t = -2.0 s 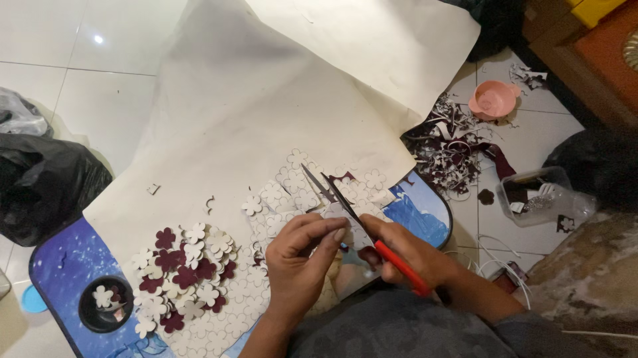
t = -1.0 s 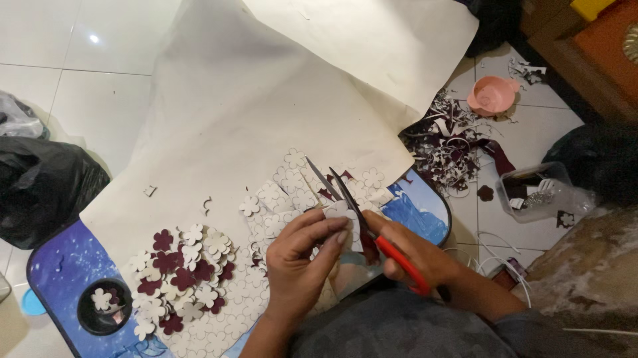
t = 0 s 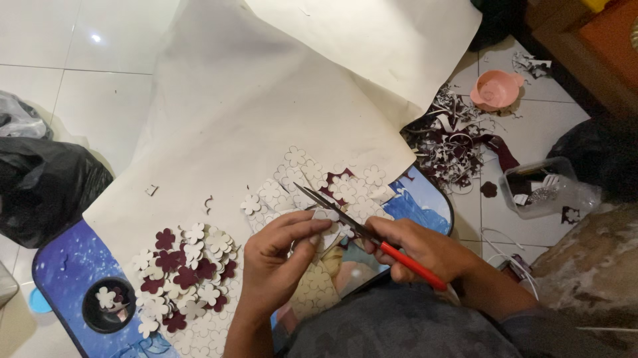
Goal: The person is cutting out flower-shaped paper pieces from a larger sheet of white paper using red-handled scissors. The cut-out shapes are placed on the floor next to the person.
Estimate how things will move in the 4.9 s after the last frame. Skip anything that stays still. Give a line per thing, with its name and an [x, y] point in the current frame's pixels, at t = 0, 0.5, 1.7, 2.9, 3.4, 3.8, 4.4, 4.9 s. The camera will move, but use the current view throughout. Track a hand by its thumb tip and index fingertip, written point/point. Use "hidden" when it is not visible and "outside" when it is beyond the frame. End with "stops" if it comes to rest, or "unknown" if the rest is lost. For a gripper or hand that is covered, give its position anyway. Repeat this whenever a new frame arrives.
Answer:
white paper flower cutout: [327, 222] [314, 215] [316, 220] [299, 217] [301, 216] [323, 220] [332, 217] [332, 219]
left hand: [314, 239]/[323, 225] [320, 219]/[275, 177] [325, 225]/[274, 175] [298, 220]/[231, 174] [308, 222]/[247, 175] [327, 223]/[315, 206] [339, 222]/[330, 218] [332, 221]/[325, 205]
right hand: [398, 269]/[371, 253] [380, 269]/[363, 247] [388, 273]/[363, 245] [389, 286]/[372, 256] [390, 279]/[364, 251] [387, 266]/[347, 247] [375, 272]/[333, 232] [379, 267]/[344, 225]

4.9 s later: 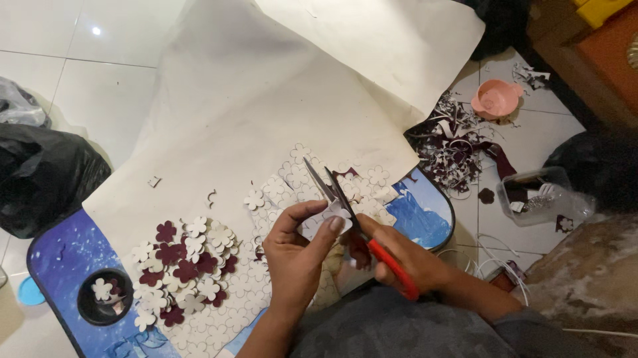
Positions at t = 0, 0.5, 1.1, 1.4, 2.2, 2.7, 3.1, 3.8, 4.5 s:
white paper flower cutout: [333, 219] [331, 220] [325, 219] [317, 218] [309, 211] [310, 213] [315, 216] [312, 212] [309, 207]
left hand: [333, 221]/[326, 205] [330, 224]/[319, 203] [318, 222]/[301, 199] [310, 219]/[289, 192] [320, 218]/[262, 175] [319, 222]/[255, 173] [326, 223]/[267, 173] [315, 224]/[245, 176] [301, 216]/[225, 180]
right hand: [380, 267]/[344, 225] [390, 265]/[351, 248] [390, 264]/[357, 250] [391, 269]/[365, 253] [376, 272]/[362, 252] [382, 271]/[362, 253] [382, 274]/[355, 242] [385, 272]/[364, 253] [385, 279]/[367, 259]

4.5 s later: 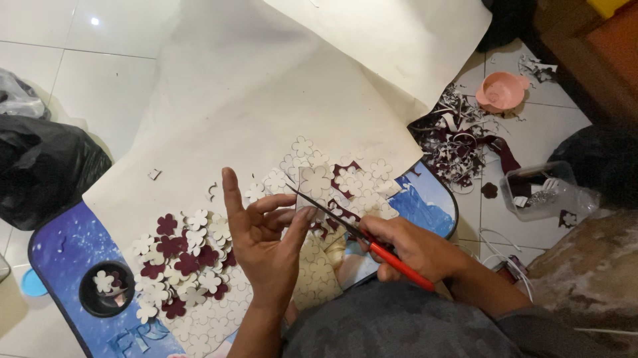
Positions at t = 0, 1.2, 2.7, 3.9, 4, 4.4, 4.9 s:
left hand: [302, 210]/[226, 173] [316, 217]/[248, 173] [321, 216]/[265, 170] [323, 211]/[305, 191] [323, 210]/[308, 192] [325, 216]/[303, 188] [316, 212]/[295, 182]
right hand: [387, 273]/[368, 253] [381, 271]/[351, 240] [378, 266]/[357, 243] [373, 262]/[352, 244] [376, 264]/[348, 240] [381, 260]/[354, 243] [385, 263]/[362, 249]

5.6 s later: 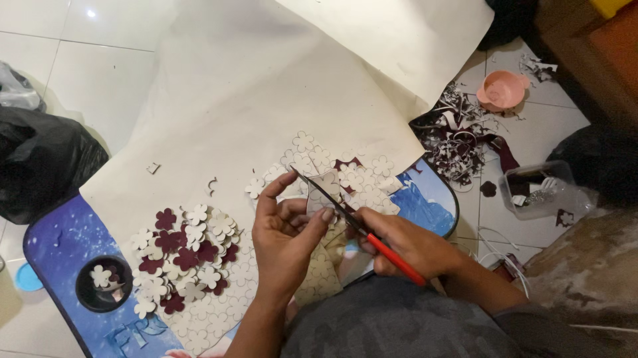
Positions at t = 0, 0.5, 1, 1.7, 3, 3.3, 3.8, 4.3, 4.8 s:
left hand: [325, 213]/[296, 175] [320, 215]/[281, 169] [309, 209]/[267, 168] [318, 213]/[272, 164] [334, 214]/[313, 181] [332, 211]/[316, 184] [326, 212]/[305, 180] [322, 213]/[297, 178] [314, 213]/[284, 174]
right hand: [379, 262]/[352, 240] [384, 264]/[362, 244] [383, 264]/[363, 244] [386, 268]/[362, 241] [374, 256]/[339, 235] [370, 256]/[341, 234] [377, 261]/[338, 225] [377, 259]/[352, 237] [378, 263]/[358, 244]

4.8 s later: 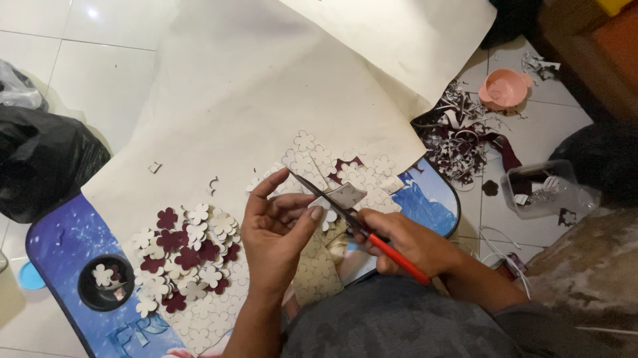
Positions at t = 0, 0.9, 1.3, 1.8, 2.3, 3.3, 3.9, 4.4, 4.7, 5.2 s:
white paper flower cutout: [324, 210] [322, 210] [319, 207] [310, 203] [303, 203] [323, 205] [332, 207] [332, 210] [330, 210] [319, 209]
left hand: [316, 212]/[286, 173] [323, 213]/[290, 174] [322, 214]/[285, 169] [309, 208]/[271, 166] [302, 204]/[265, 164] [325, 211]/[301, 177] [335, 213]/[317, 184] [326, 211]/[302, 178] [326, 212]/[298, 175] [318, 209]/[288, 170]
right hand: [380, 262]/[359, 243] [380, 266]/[356, 234] [371, 261]/[354, 232] [384, 267]/[363, 243] [382, 270]/[364, 242] [378, 259]/[339, 224] [376, 258]/[344, 232] [378, 258]/[349, 230] [381, 261]/[354, 232] [383, 261]/[360, 241]

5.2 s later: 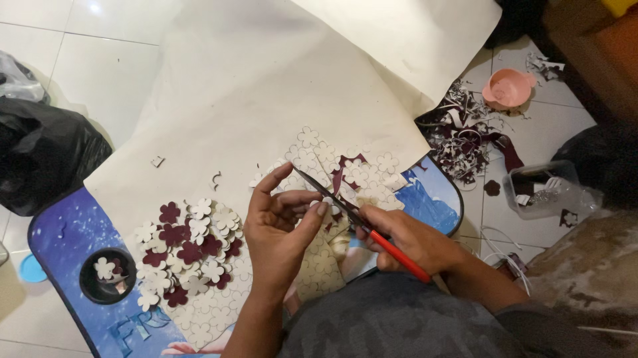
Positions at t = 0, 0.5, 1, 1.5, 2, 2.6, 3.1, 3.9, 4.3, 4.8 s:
red-handled scissors: [361, 225] [360, 226] [371, 210] [373, 207] [365, 218] [362, 221] [358, 218] stops
white paper flower cutout: [321, 206] [313, 204] [265, 184] hidden hidden hidden hidden hidden hidden hidden
small white paper piece with flower outline: hidden hidden [334, 202] [312, 191] [286, 178] [301, 189] [300, 179] [317, 196] stops
left hand: [321, 206]/[290, 166] [316, 205]/[284, 165] [267, 184]/[239, 165] [335, 211]/[343, 185] [279, 188]/[279, 176] [294, 192]/[283, 178] [309, 196]/[276, 163] [324, 199]/[315, 193] [324, 200]/[315, 196] [323, 200]/[313, 191]
right hand: [384, 259]/[361, 239] [381, 267]/[368, 241] [377, 250]/[373, 224] [376, 240]/[373, 222] [375, 258]/[367, 233] [369, 258]/[362, 232] [369, 249]/[357, 233] [369, 256]/[347, 207] [368, 259]/[346, 205] [376, 255]/[345, 222]

